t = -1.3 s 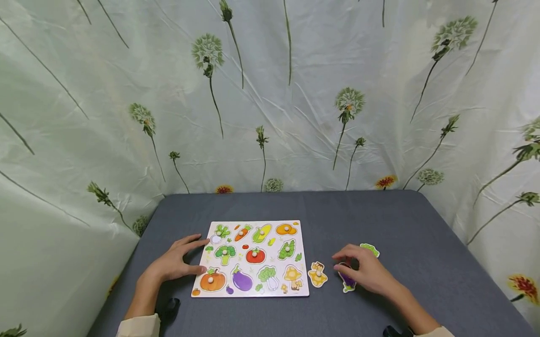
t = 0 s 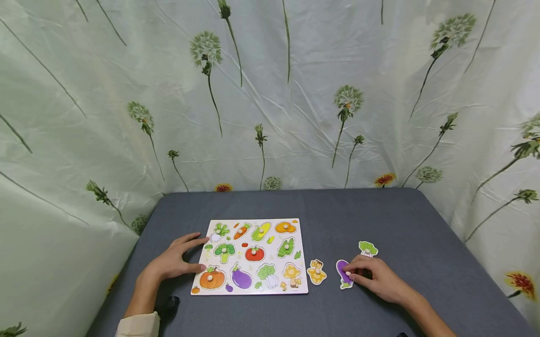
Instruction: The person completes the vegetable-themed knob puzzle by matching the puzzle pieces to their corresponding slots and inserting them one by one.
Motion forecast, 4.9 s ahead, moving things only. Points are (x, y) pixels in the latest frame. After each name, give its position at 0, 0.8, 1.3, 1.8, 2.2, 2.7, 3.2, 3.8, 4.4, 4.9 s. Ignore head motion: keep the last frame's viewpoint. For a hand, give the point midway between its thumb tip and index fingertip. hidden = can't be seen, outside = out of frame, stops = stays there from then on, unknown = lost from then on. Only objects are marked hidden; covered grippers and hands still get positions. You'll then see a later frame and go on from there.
purple eggplant puzzle piece: (344, 273) (335, 267) (319, 263) (298, 260) (285, 260) (267, 263) (252, 268) (241, 276) stops
right hand: (345, 276) (335, 272) (319, 268) (298, 265) (284, 265) (265, 268) (249, 274) (236, 284) stops

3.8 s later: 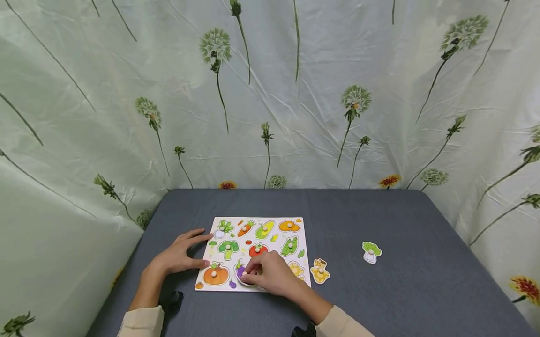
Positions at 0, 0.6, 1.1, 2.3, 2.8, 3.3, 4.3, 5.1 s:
green and white cabbage puzzle piece: (371, 252) (371, 252) (371, 252) (371, 252) (371, 252) (371, 252) (370, 252) (346, 245)
right hand: (240, 281) (239, 281) (237, 278) (305, 255) (354, 247) (368, 254) (370, 255) (345, 249)

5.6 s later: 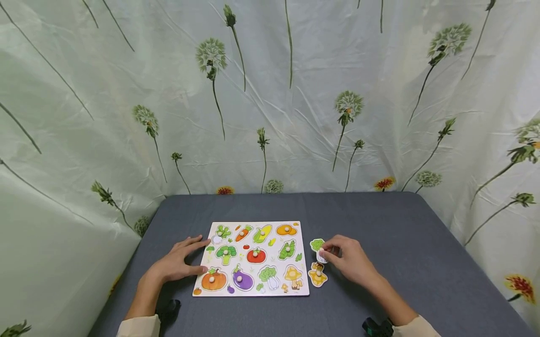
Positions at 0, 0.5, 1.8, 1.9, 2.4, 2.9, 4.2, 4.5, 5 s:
green and white cabbage puzzle piece: (320, 250) (305, 257) (269, 276) stops
right hand: (318, 256) (302, 262) (266, 281) (266, 282) (266, 282) (266, 282) (306, 271) (313, 274) (313, 277)

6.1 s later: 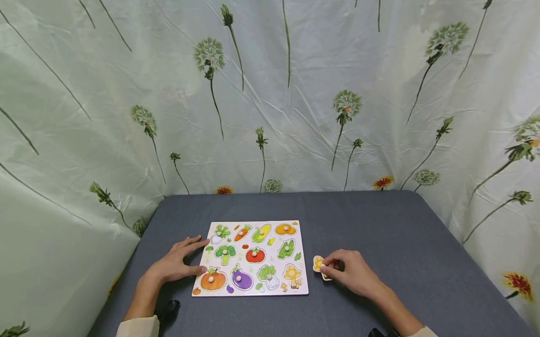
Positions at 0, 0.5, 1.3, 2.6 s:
yellow-orange mushroom puzzle piece: (322, 268) (314, 266) (298, 270) (292, 275)
right hand: (319, 271) (311, 269) (296, 274) (289, 281)

